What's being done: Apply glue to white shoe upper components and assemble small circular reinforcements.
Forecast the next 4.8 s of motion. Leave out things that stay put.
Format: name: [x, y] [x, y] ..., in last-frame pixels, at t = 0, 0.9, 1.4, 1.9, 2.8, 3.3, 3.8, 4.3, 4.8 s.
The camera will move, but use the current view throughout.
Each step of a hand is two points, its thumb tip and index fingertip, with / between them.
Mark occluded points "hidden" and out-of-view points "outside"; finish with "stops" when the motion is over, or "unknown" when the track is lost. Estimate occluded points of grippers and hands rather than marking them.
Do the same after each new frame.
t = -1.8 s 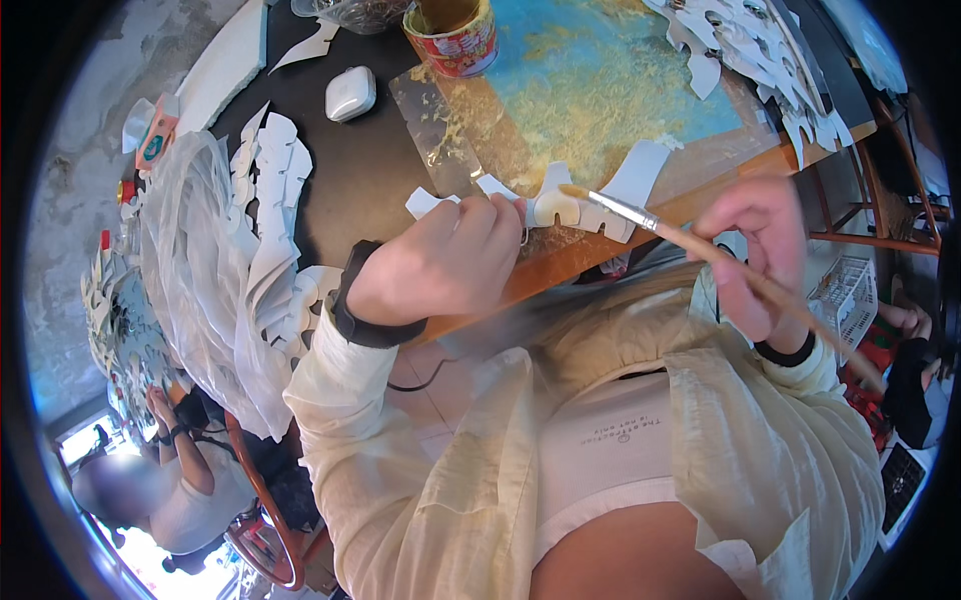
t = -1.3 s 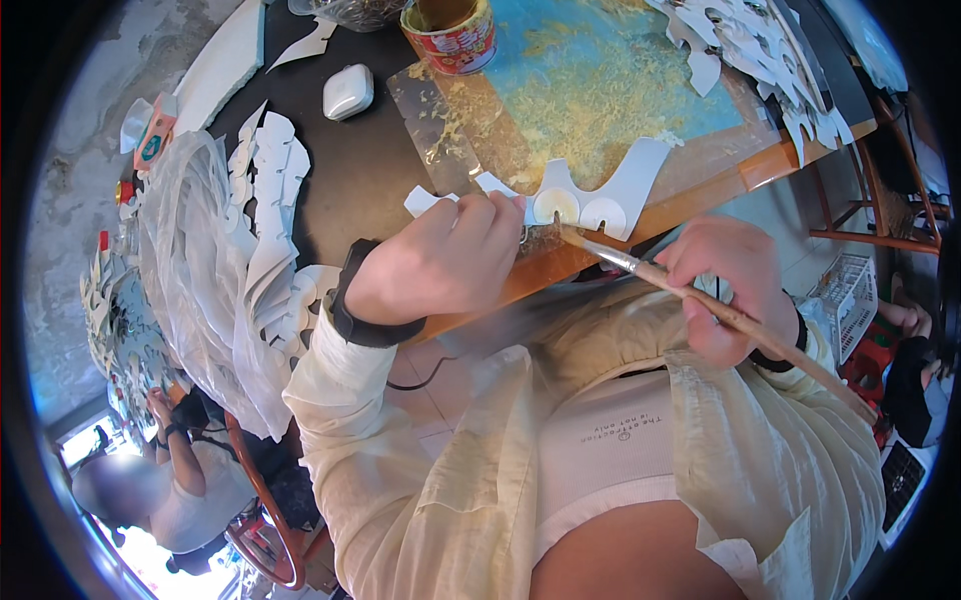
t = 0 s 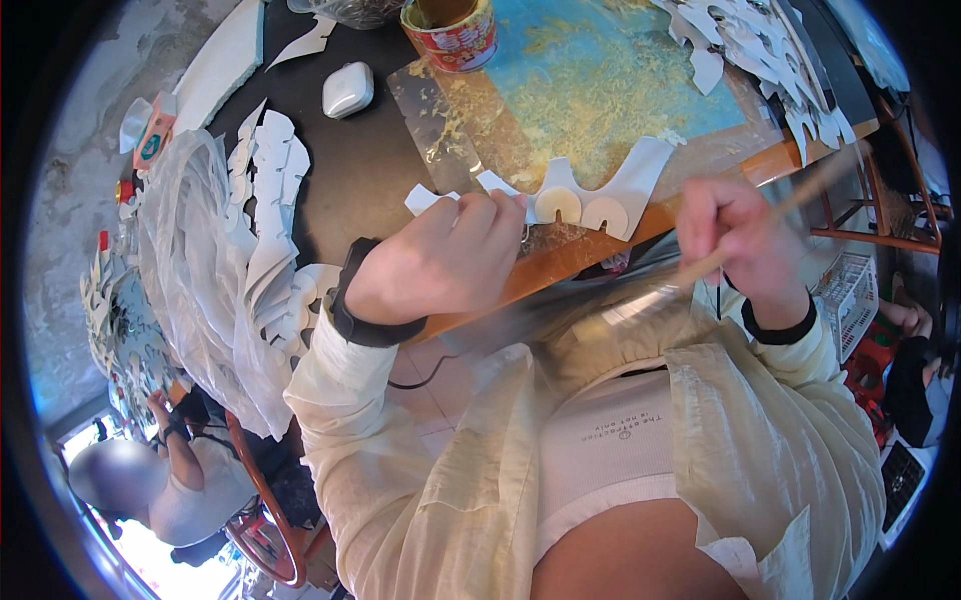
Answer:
wooden-handled glue brush: [736, 244] outside [754, 12] [738, 15] [749, 43] hidden outside outside [755, 18]
left hand: [481, 212]/[503, 196] [483, 219]/[502, 194] [483, 225]/[504, 197] [480, 225]/[488, 209] [481, 226]/[483, 219] [488, 222]/[503, 199] [491, 221]/[496, 199] [490, 219]/[498, 196] [495, 222]/[500, 204]
right hand: [719, 240]/[707, 249] outside outside outside [676, 17]/[681, 17] outside outside outside outside/[713, 13]

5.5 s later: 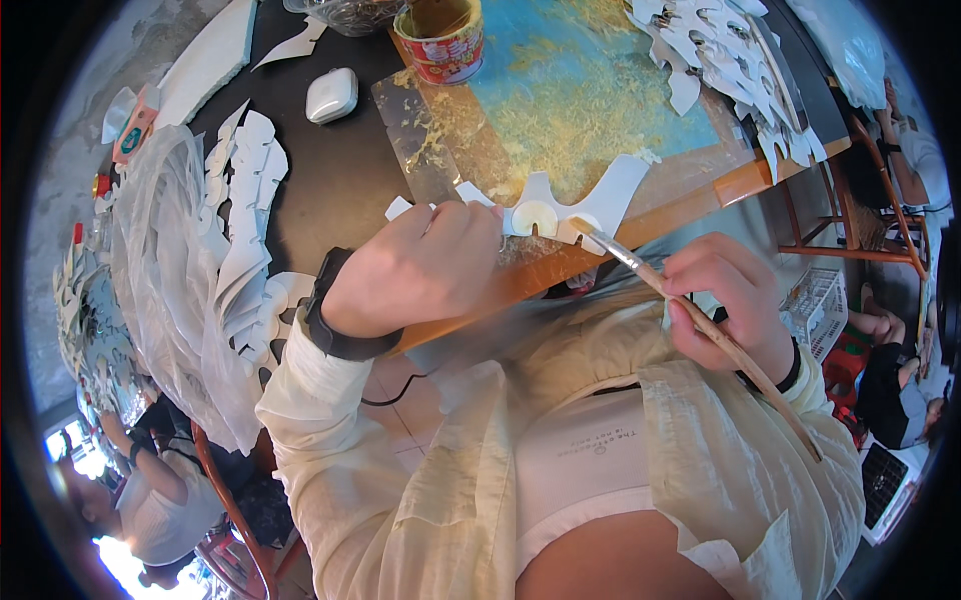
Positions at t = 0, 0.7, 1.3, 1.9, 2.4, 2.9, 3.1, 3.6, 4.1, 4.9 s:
wooden-handled glue brush: [700, 318] [710, 310] [727, 278] [714, 318] [709, 306] [723, 325] [714, 310] [781, 200] [619, 83] [614, 76]
white notched shoe upper piece: [522, 211] [522, 210] [522, 210] [522, 212] [521, 211] [523, 210] [521, 211] [523, 206] [536, 201] [510, 55]
left hand: [455, 231]/[479, 209] [455, 229]/[481, 208] [453, 230]/[478, 207] [457, 231]/[481, 209] [456, 230]/[483, 207] [454, 229]/[483, 205] [452, 231]/[480, 207] [446, 218]/[467, 193] [460, 212]/[477, 188] [487, 79]/[463, 106]
right hand: [677, 303]/[682, 289] [677, 300]/[682, 285] [701, 274]/[702, 259] [686, 304]/[695, 294] [685, 291]/[693, 280] [698, 317]/[706, 306] [683, 297]/[691, 284] [733, 168]/[739, 147] [617, 63]/[581, 50] outside

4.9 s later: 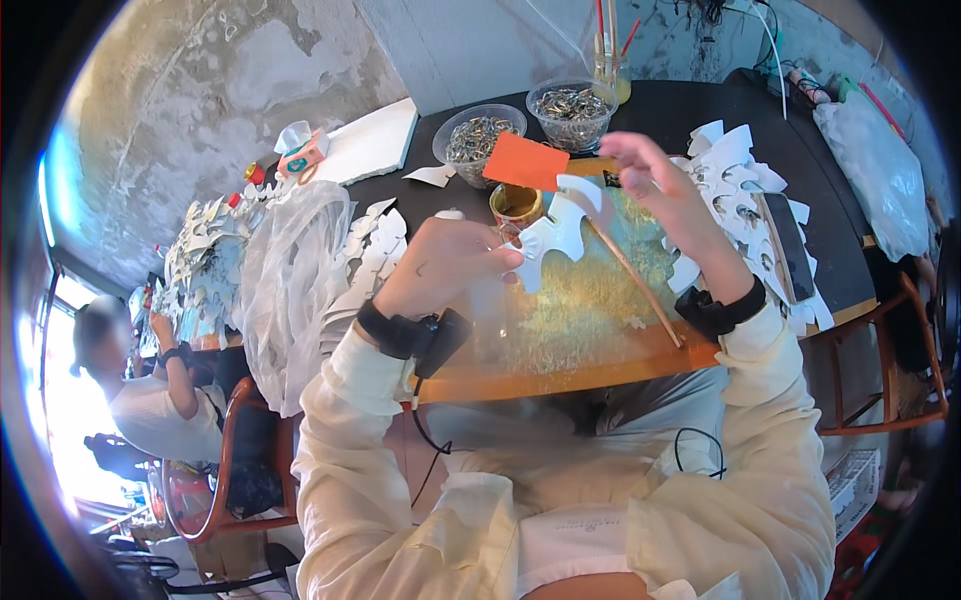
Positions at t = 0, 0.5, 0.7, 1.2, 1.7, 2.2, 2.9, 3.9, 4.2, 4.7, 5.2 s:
white notched shoe upper piece: [535, 243] [560, 241] [568, 251] [577, 262] [583, 279] [581, 274] [581, 278] [585, 269] [587, 247] [582, 259] [585, 259]
left hand: [515, 256]/[505, 266] [543, 230]/[548, 242] [558, 245]/[559, 246] [566, 258]/[569, 257] [577, 282]/[577, 280] [575, 283]/[570, 286] [581, 285]/[575, 291] [579, 275]/[581, 279] [572, 259]/[579, 272] [567, 265]/[563, 277] [571, 279]/[571, 280]
right hand: [623, 168]/[608, 155] [616, 170]/[624, 180] [614, 179]/[625, 181] [613, 184]/[622, 184] [612, 187]/[619, 186] [609, 195]/[616, 193] [610, 192]/[621, 193] [615, 187]/[622, 185] [629, 171]/[635, 171] stops

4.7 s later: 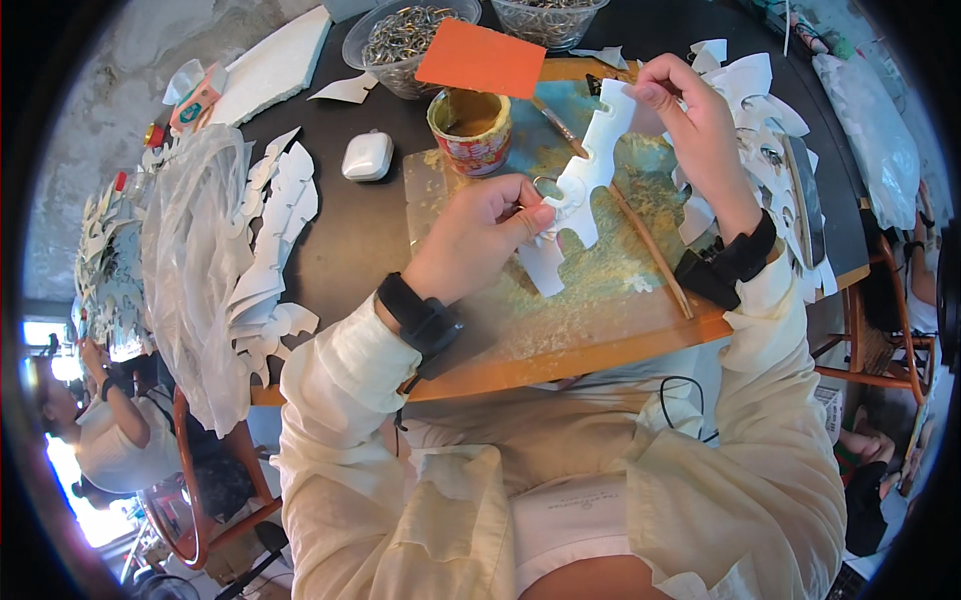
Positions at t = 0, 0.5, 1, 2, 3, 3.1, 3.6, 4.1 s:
white notched shoe upper piece: [571, 199] [575, 199] [576, 196] [551, 191] [542, 180] [538, 177] [576, 266] [567, 238]
left hand: [551, 209]/[542, 224] [554, 227]/[552, 227] [556, 231]/[553, 222] [534, 190]/[535, 190] [526, 181]/[527, 175] [526, 184]/[524, 172] [563, 256]/[562, 244] [540, 223]/[546, 217]
right hand: [637, 86]/[639, 87] [638, 88]/[641, 86] [642, 84]/[643, 86] [635, 98]/[642, 99] [629, 101]/[637, 108] [627, 103]/[635, 110] [674, 59]/[657, 51] outside

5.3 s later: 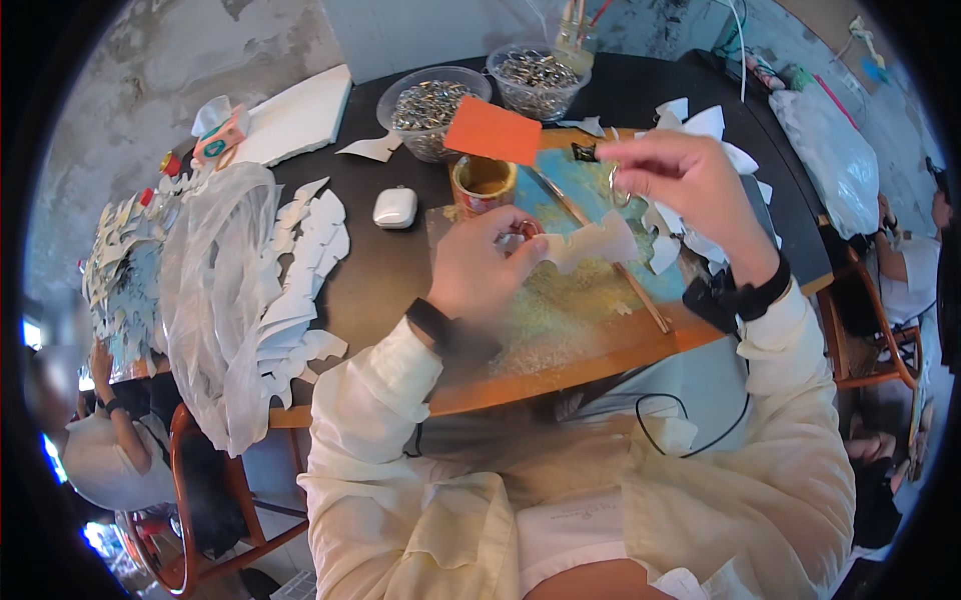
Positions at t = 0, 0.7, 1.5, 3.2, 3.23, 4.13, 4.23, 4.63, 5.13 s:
white notched shoe upper piece: [551, 247] [558, 258] [562, 264] [549, 261] [546, 259] [546, 270] [544, 276] [539, 284] [527, 243]
small metal ring: [620, 184] [577, 235] [573, 247] [575, 254] [569, 250] [575, 243] [573, 251] [552, 250] [530, 207]
left hand: [539, 243]/[529, 235] [545, 249]/[542, 245] [546, 251]/[542, 244] [564, 268]/[552, 256] [565, 268]/[552, 255] [527, 207]/[552, 247] [539, 215]/[557, 253] [546, 237]/[543, 251] [501, 190]/[503, 204]
right hand: [621, 180]/[607, 158] [587, 224]/[582, 214] [578, 237]/[576, 227] [595, 254]/[595, 248] [599, 247]/[600, 239] [592, 245]/[591, 244] [586, 249]/[590, 250] [574, 245]/[575, 247] [584, 265]/[590, 258]

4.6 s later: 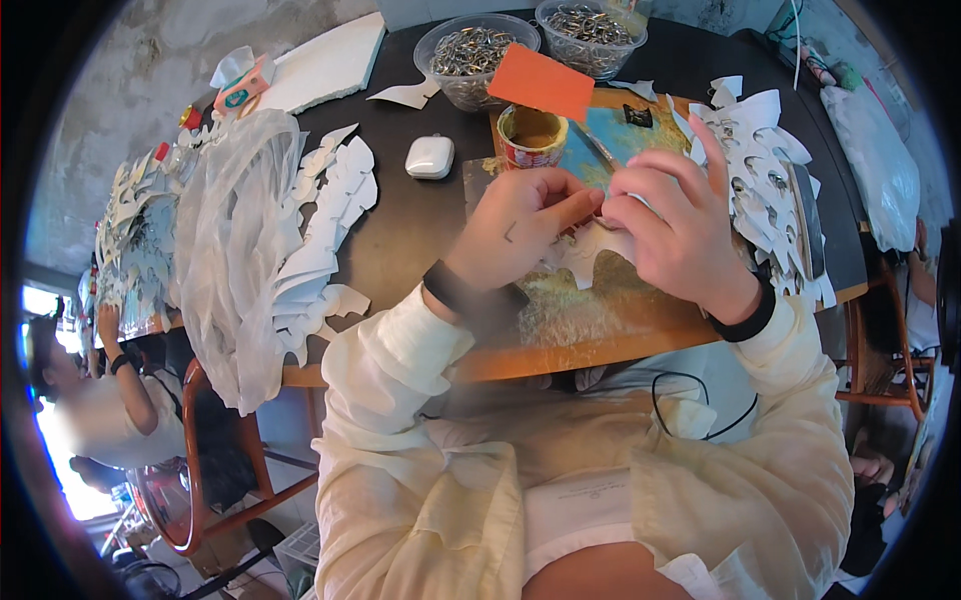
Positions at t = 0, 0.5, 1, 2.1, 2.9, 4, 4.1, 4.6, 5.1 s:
white notched shoe upper piece: [583, 247] [573, 201] [595, 226] [583, 239] [593, 232] [584, 233] [575, 224] [595, 232] [590, 230]
small metal ring: [599, 211] [580, 162] [602, 191] [597, 208] [601, 194] [600, 190] [595, 175] [605, 188] [604, 192]
left hand: [594, 197]/[588, 212] [550, 141]/[550, 157] [582, 179]/[581, 187] [587, 195]/[582, 204] [587, 189]/[586, 198] [591, 184]/[576, 189] [586, 183]/[567, 186] [595, 185]/[580, 193] [589, 184]/[573, 190]
right hand: [624, 209]/[626, 211] [635, 232]/[643, 226] [619, 210]/[628, 182] [616, 201]/[618, 186] [619, 192]/[624, 186] [624, 201]/[619, 182] [614, 204]/[610, 180] [627, 197]/[623, 185] [629, 196]/[629, 197]

